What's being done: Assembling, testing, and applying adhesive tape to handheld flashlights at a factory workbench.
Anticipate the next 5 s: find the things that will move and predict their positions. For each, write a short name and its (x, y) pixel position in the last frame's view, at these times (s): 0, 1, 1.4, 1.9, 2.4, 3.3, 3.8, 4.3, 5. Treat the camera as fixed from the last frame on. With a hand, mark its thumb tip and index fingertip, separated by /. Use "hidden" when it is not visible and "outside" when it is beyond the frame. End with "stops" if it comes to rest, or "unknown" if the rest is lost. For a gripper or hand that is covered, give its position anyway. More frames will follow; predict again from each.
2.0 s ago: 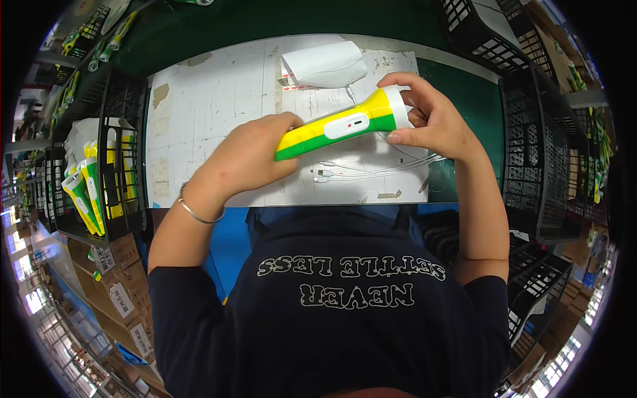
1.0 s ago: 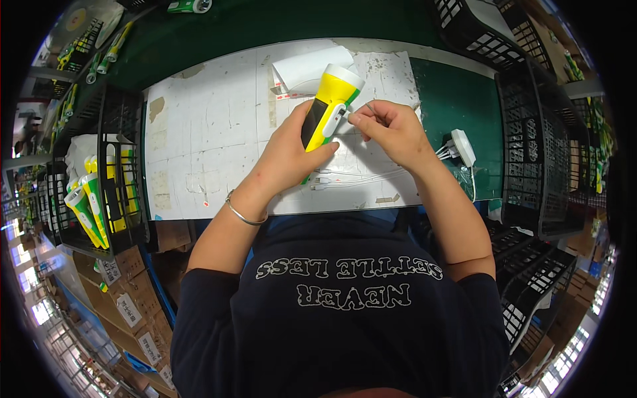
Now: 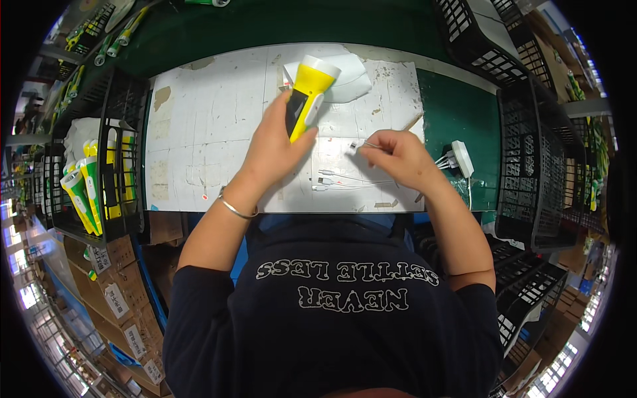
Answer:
yellow and green flashlight: (307, 99) (360, 152) (333, 151) (331, 142) (177, 94) (69, 212) (76, 220) stops
white charging cable: (364, 147) (379, 120) stops
yellow and green flashlight: (207, 2) (207, 2) (207, 2) (207, 2) (207, 2) (207, 2) (207, 2) (216, 2) (308, 70)
left hand: (313, 132)/(299, 93) (357, 183)/(360, 137) (340, 125)/(351, 129) (333, 112)/(346, 120) (215, 113)/(197, 76) (95, 181)/(64, 168) (92, 106)/(66, 94) (221, 13)/outside (305, 48)/(323, 56)
right hand: (363, 143)/(370, 143) (384, 103)/(373, 102) (398, 93)/(382, 97) (398, 102)/(382, 105) (404, 106)/(387, 108) (387, 102)/(374, 102) (344, 121)/(337, 120) (321, 153)/(321, 147) (339, 133)/(336, 130)

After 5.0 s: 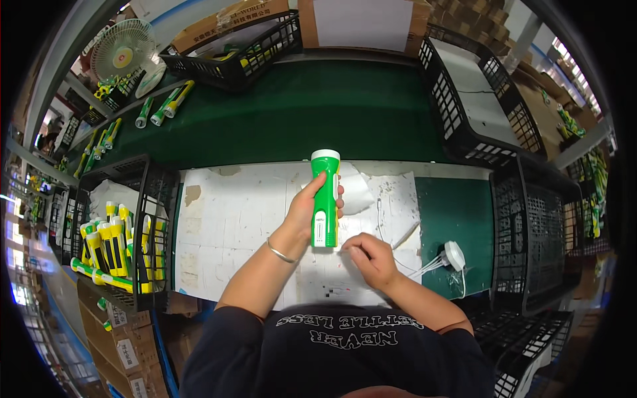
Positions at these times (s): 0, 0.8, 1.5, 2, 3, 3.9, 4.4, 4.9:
yellow and green flashlight: (324, 199) (317, 241) (108, 303) hidden hidden hidden hidden hidden
cardboard box with white sheet: (360, 25) (360, 25) (360, 25) (360, 25) (358, 19) (366, 27) (367, 58) (368, 69)
yellow and green flashlight: hidden hidden hidden hidden hidden (355, 42) (355, 42) (346, 55)
left hand: (321, 173)/(337, 179) (315, 225)/(325, 202) (100, 297)/(104, 293) (67, 272)/(63, 268) (294, 211)/(289, 191) (294, 161)/(286, 144) (295, 109)/(292, 83) (311, 136)/(307, 117)
right hand: (349, 251)/(347, 249) (361, 272)/(361, 271) (324, 253)/(326, 256) (378, 196)/(382, 195) (380, 17)/outside (374, 73)/(374, 68) (383, 80)/(390, 61) (387, 55)/(393, 36)

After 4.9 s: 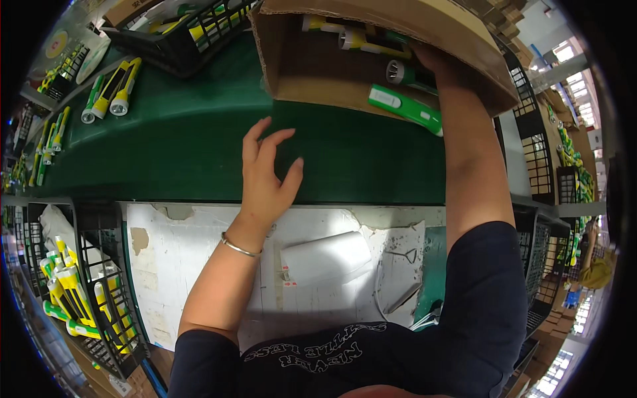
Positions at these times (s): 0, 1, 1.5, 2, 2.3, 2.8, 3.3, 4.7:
cardboard box with white sheet: (383, 55) (392, 55) (392, 55) (392, 55) (392, 55) (392, 55) (392, 55) (388, 9)
yellow and green flashlight: (405, 108) (388, 183) (149, 248) (145, 256) (153, 251) (165, 240) (137, 241) (125, 249)
yellow and green flashlight: (376, 44) (441, 128) (414, 139) (185, 308) (183, 273) (190, 275) (159, 265) (146, 282)
yellow and green flashlight: (413, 77) (414, 159) (417, 153) (220, 296) (228, 284) (228, 284) (183, 257) (165, 257)
yellow and green flashlight: (330, 25) (330, 25) (330, 25) (330, 25) (345, 49) (330, 44) (306, 179) (248, 296)
yellow and green flashlight: hidden (341, 27) (341, 27) (341, 27) (341, 27) (333, 26) (300, 126) (227, 247)
left hand: (295, 163)/(291, 134) (349, 185)/(371, 161) (163, 270)/(144, 254) (166, 291)/(141, 266) (218, 303)/(179, 263) (225, 316)/(202, 267) (196, 280)/(167, 245) (250, 301)/(225, 262)
right hand: (409, 40)/(422, 17) (409, 161)/(416, 141) (417, 169)/(421, 139) (236, 292)/(211, 284) (323, 83)/(338, 59) (324, 54)/(336, 40) (343, 181)/(331, 155) (415, 1)/outside

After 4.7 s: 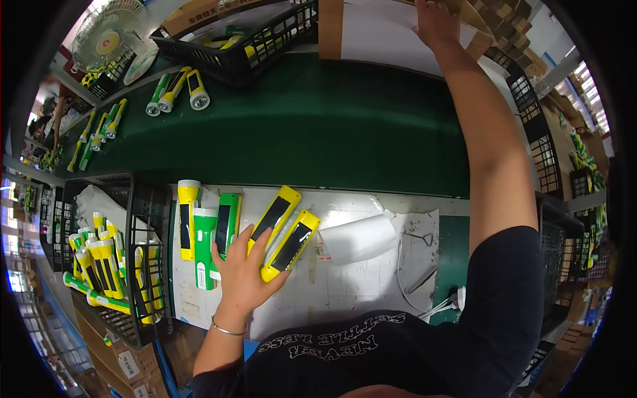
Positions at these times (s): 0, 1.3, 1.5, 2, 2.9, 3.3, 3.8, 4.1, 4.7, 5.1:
cardboard box with white sheet: (398, 35) (412, 43) stops
yellow and green flashlight: (291, 245) (252, 259) (271, 294) (311, 320) (327, 349) (345, 314) (367, 287) (370, 293) (362, 310) (383, 215)
yellow and green flashlight: (272, 219) (253, 230) stops
left hand: (284, 274)/(267, 234) (241, 283)/(232, 260) (266, 304)/(243, 275) (345, 345)/(317, 297) (342, 374)/(346, 353) (340, 288)/(362, 285) (369, 257)/(381, 258) (374, 266)/(383, 265) (367, 288)/(377, 285) (347, 251)/(341, 206)
right hand: (420, 26)/(420, 2) (353, 247)/(338, 213) (316, 285)/(296, 257) (312, 335)/(309, 292) (328, 334)/(334, 310) (355, 330)/(334, 328) (409, 293)/(397, 290) (406, 291)/(393, 286) (385, 270)/(377, 270) (388, 262)/(387, 246)

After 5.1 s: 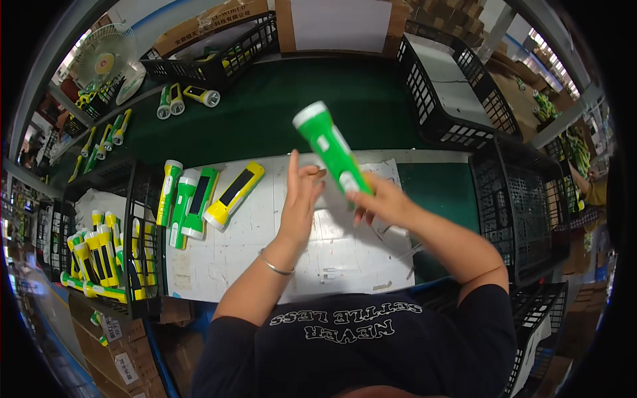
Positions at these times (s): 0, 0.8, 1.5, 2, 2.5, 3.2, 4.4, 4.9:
yellow and green flashlight: (234, 194) (234, 194) (312, 209) (339, 242) (343, 249) (329, 242) (308, 279) (325, 283)
white flashlight head ring: (214, 220) (214, 220) (316, 251) (340, 189) (353, 203) (332, 193) (293, 260) (344, 249)
left hand: (308, 179)/(301, 154) (302, 199)/(290, 177) (296, 182)/(324, 185) (323, 211)/(360, 215) (338, 223)/(357, 226) (325, 216)/(343, 219) (317, 314)/(329, 277) (353, 292)/(347, 270)
right hand: (347, 189)/(347, 184) (363, 19)/(365, 2) (340, 240)/(329, 208) (363, 202)/(342, 204) (350, 218)/(348, 201) (367, 218)/(356, 207) (370, 249)/(358, 219) (339, 261)/(341, 248)

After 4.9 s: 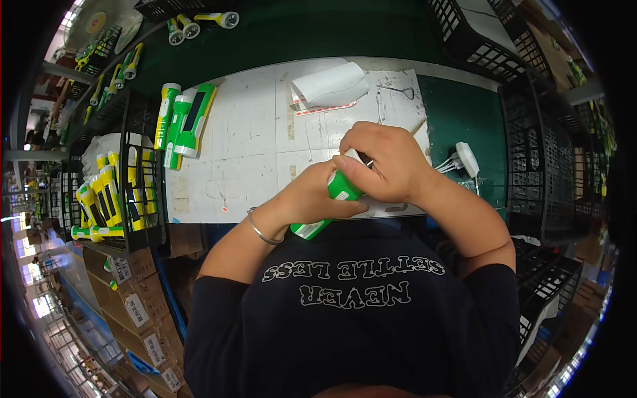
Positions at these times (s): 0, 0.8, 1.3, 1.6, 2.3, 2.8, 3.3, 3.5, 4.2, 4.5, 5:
yellow and green flashlight: (330, 197) (284, 211) (299, 167) (307, 171) (309, 170) (298, 175) (285, 168) (280, 164) (289, 160) (302, 161) (288, 157)
white flashlight head ring: (354, 158) (368, 143) hidden hidden hidden hidden hidden hidden (364, 157) (356, 143) (343, 124)
clear flashlight lens: hidden hidden (300, 158) (308, 166) (311, 166) (327, 157) (325, 150) (324, 147) (321, 136) (302, 156) (288, 152)
left hand: (362, 208)/(356, 182) (291, 173)/(322, 198) (317, 189)/(292, 133) (318, 190)/(305, 135) (326, 191)/(305, 138) (311, 194)/(299, 146) (291, 182)/(282, 140) (286, 177)/(276, 137) (305, 176)/(293, 128) (316, 179)/(305, 130) (298, 174)/(292, 126)
right hand: (344, 164)/(347, 151) (370, 168)/(353, 134) (334, 184)/(305, 144) (330, 186)/(292, 147) (318, 161)/(335, 151) (311, 142)/(329, 162) (345, 150)/(343, 145) (345, 146)/(344, 138) (314, 121)/(311, 122) (307, 148)/(312, 118) (362, 150)/(362, 139)

